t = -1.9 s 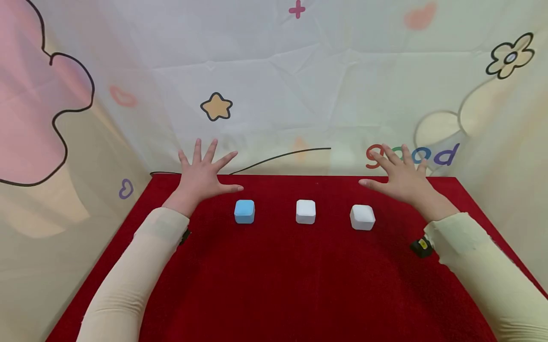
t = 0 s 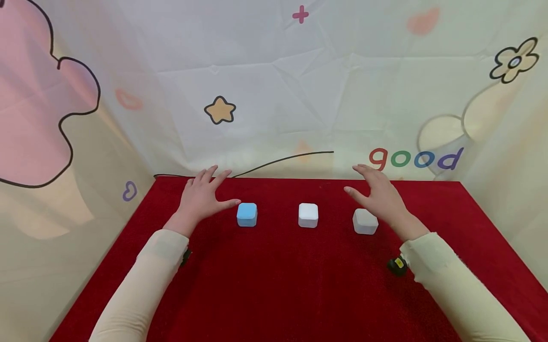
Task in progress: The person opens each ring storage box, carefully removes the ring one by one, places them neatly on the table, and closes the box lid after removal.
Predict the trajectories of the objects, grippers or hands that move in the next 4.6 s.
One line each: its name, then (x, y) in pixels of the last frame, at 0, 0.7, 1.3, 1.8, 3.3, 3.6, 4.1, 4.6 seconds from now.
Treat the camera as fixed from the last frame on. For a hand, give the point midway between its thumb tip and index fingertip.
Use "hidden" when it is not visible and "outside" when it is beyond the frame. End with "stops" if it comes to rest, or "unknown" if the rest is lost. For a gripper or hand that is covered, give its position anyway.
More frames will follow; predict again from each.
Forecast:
left hand: (239, 185) (239, 189) (240, 194) (240, 196) (243, 207) (244, 208) stops
right hand: (348, 178) (331, 184) (317, 189) (307, 192) (279, 202) (275, 204) (269, 205) (263, 209)

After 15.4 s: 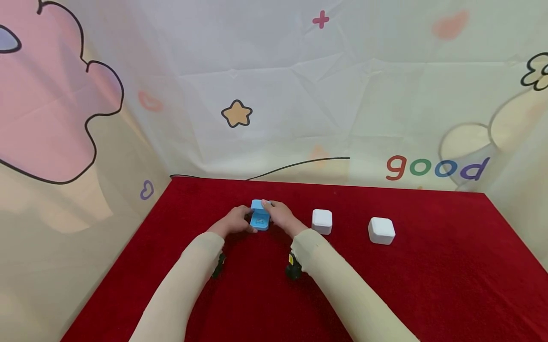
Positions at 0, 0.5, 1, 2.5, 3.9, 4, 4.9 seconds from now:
right hand: (267, 200) (267, 200) (267, 200) (269, 200) (274, 201) (274, 201) (271, 213)

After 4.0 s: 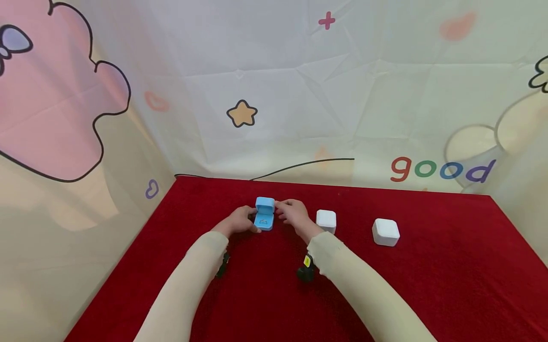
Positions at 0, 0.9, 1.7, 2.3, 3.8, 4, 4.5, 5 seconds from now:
right hand: (278, 201) (275, 213) (270, 217) stops

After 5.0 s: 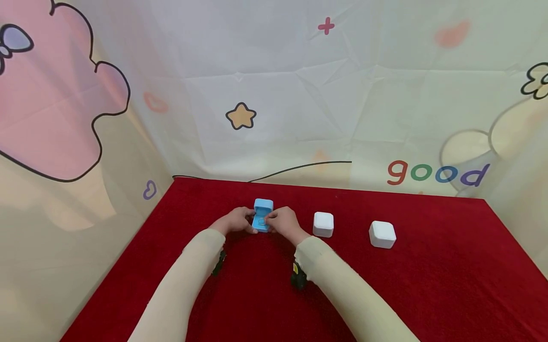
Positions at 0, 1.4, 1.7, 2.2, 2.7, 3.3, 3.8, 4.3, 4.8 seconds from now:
thin metal ring: (262, 223) (261, 220) (261, 218) (261, 219) (256, 226) (253, 233) (248, 243) (247, 251) (246, 256)
right hand: (268, 218) (267, 215) (268, 214) (267, 215) (263, 223) (259, 230) (257, 238) (255, 245) (254, 249)

